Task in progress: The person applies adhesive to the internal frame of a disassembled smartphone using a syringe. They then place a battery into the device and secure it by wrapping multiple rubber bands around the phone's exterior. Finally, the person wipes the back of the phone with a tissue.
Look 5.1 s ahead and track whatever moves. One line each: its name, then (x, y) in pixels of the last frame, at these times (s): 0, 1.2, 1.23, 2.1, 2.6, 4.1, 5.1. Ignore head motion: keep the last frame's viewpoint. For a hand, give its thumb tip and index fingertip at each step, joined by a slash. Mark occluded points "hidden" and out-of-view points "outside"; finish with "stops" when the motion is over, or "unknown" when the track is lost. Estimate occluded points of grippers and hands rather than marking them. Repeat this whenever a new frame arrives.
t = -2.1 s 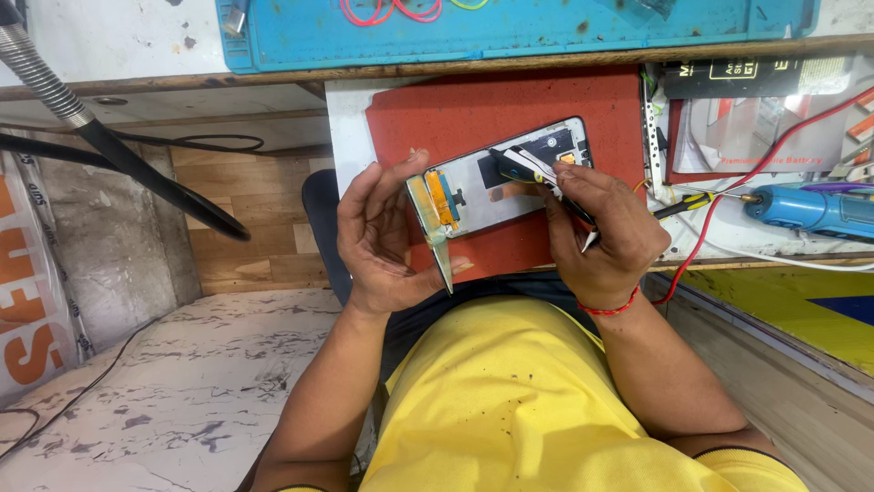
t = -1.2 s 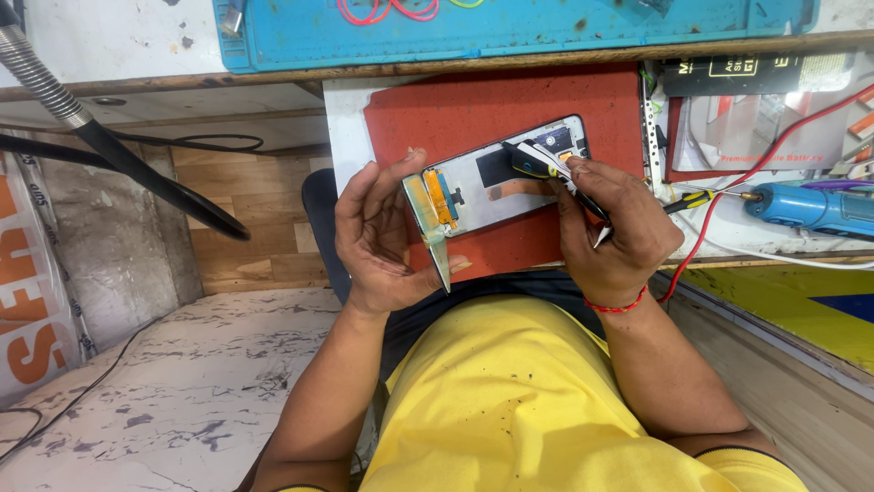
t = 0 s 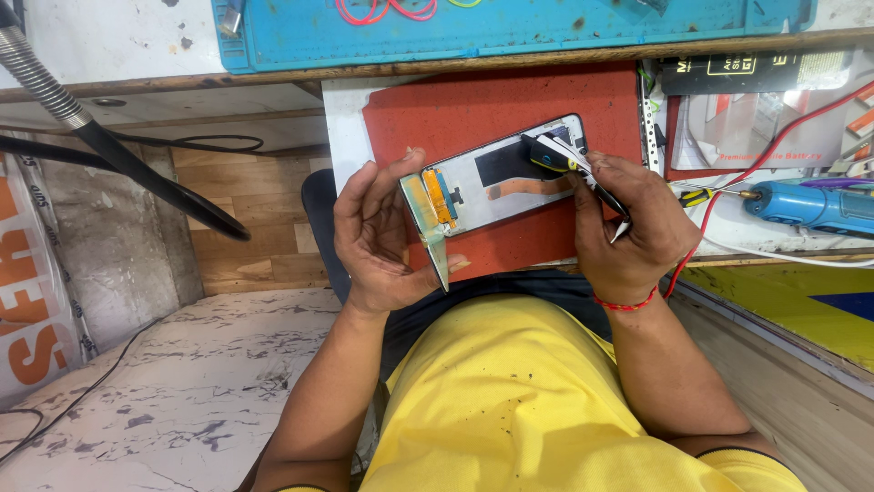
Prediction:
black and white glue tube: (579, 171) (603, 162) (604, 162) (618, 158) (629, 158) (644, 162) (645, 167)
right hand: (581, 173)/(600, 170) (605, 166)/(624, 159) (606, 166)/(625, 158) (613, 160)/(639, 160) (628, 158)/(651, 154) (639, 163)/(665, 163) (639, 170)/(668, 170)

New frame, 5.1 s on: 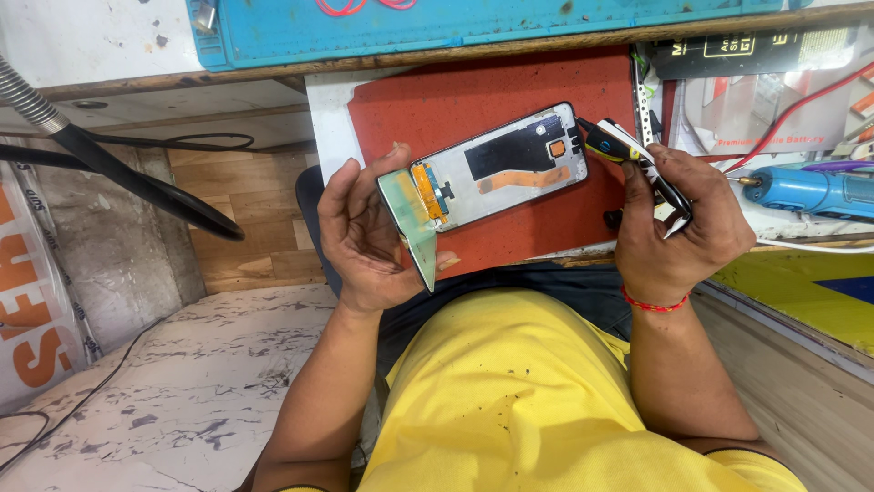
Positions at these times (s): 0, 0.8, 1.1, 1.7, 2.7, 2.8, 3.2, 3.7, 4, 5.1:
black and white glue tube: (639, 157) outside (862, 146) (682, 207) (653, 208) (653, 209) (651, 209) (651, 213) (651, 215) (642, 225)
right hand: (633, 160)/(662, 159) outside outside/(867, 154) (677, 210)/(697, 193) (662, 213)/(667, 191) (660, 212)/(666, 194) (660, 213)/(663, 196) (663, 217)/(665, 197) (661, 220)/(664, 201) (659, 236)/(659, 212)

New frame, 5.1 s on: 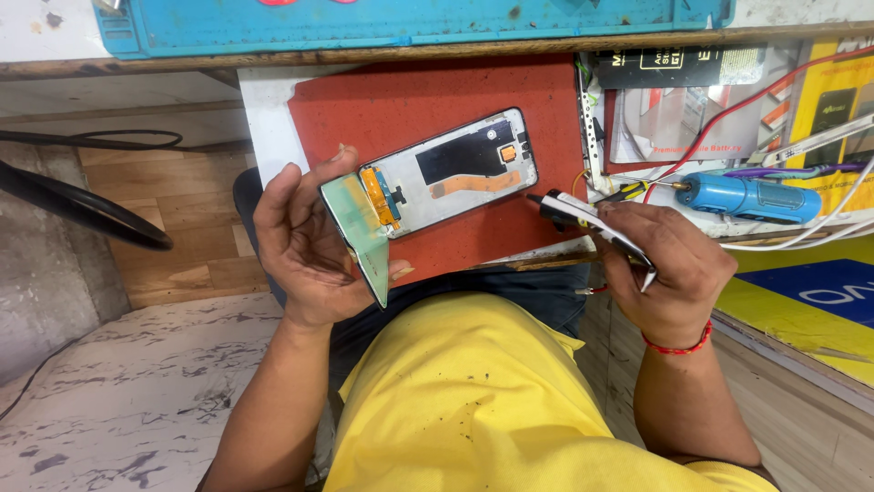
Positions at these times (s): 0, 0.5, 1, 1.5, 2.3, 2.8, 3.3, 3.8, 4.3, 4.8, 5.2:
black and white glue tube: (598, 227) (484, 217) (470, 210) (470, 213) (472, 211) (475, 209) (481, 206) (486, 202) (496, 199) (503, 197) (510, 195)
right hand: (615, 238)/(614, 215) (489, 225)/(487, 199) (470, 222)/(461, 190) (470, 224)/(457, 191) (474, 221)/(458, 191) (478, 219)/(466, 188) (484, 217)/(471, 189) (492, 212)/(484, 185) (498, 209)/(495, 184) (506, 208)/(502, 182) (512, 206)/(506, 177)

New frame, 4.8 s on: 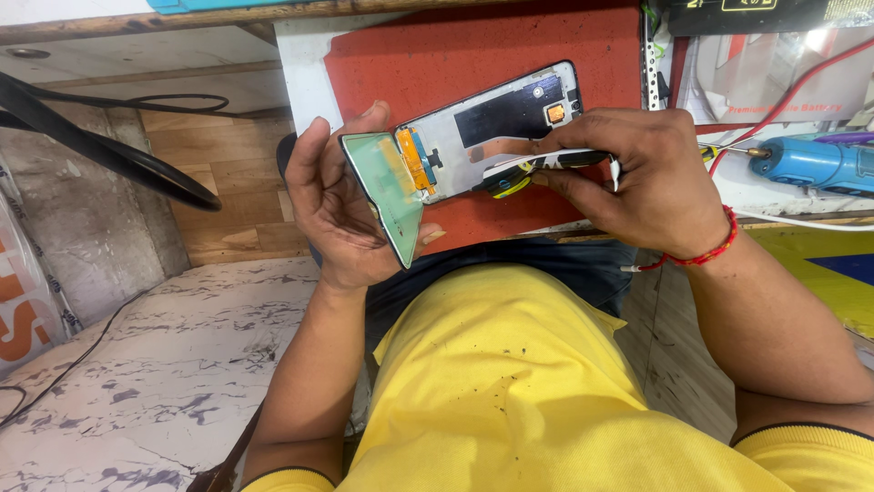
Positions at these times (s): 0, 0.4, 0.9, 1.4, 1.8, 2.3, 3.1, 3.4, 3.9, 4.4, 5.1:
black and white glue tube: (544, 164) (552, 161) (565, 158) (576, 155) (586, 153) (596, 152) (617, 147) (626, 147) (636, 145) (649, 144) (667, 140)
right hand: (546, 176)/(543, 146) (553, 173)/(548, 142) (563, 170)/(557, 137) (577, 167)/(579, 138) (584, 168)/(590, 138) (596, 167)/(602, 137) (619, 161)/(626, 136) (622, 157)/(631, 129) (630, 153)/(640, 125) (643, 153)/(663, 124) (658, 146)/(678, 121)

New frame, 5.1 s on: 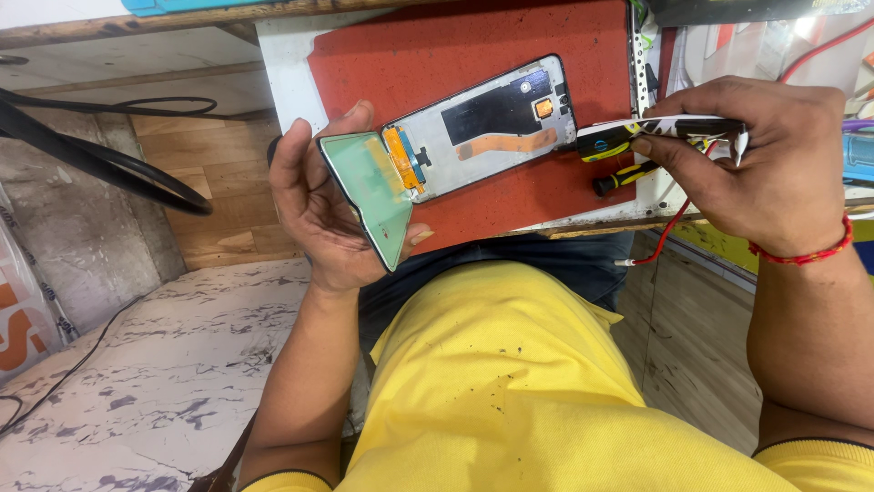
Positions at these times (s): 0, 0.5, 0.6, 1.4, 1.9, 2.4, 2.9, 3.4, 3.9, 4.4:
black and white glue tube: (653, 133) (635, 140) (639, 140) (655, 136) (664, 132) (668, 132) (677, 131) (682, 125) (712, 34) (705, 37)
right hand: (644, 139)/(663, 113) (630, 146)/(644, 122) (633, 146)/(649, 119) (645, 142)/(668, 116) (655, 137)/(678, 113) (659, 137)/(678, 110) (669, 132)/(685, 109) (671, 124)/(691, 102) (716, 106)/(749, 48) (567, 184)/(546, 168)

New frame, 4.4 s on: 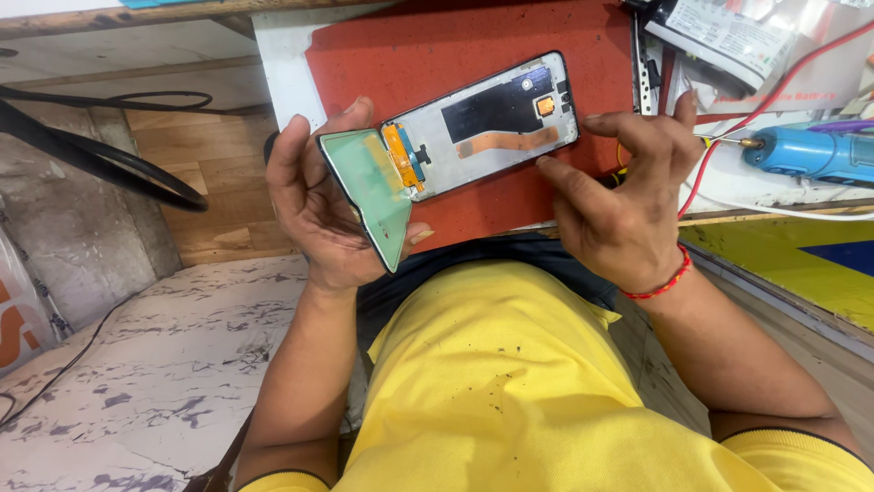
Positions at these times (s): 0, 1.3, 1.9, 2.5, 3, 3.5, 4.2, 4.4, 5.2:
black and white glue tube: (713, 38) outside outside (262, 28) (132, 114) (295, 218) (315, 218) (323, 221) (333, 221)
phone display panel with green backing: (370, 191) (467, 160) (477, 149) (467, 153) (471, 146) (474, 146) (477, 150) (477, 152) hidden
smartphone body with exposed frame: (481, 124) (468, 159) (477, 150) (465, 154) (466, 148) (470, 147) (473, 149) (472, 151) hidden
left hand: (427, 230)/(302, 130) (475, 207)/(455, 103) (477, 197)/(447, 91) unknown
right hand: (569, 185)/(548, 169) outside (509, 192)/(452, 65) (510, 193)/(470, 64) (514, 186)/(474, 61) (518, 184)/(472, 57) (522, 188)/(481, 61) (523, 185)/(479, 62) unknown

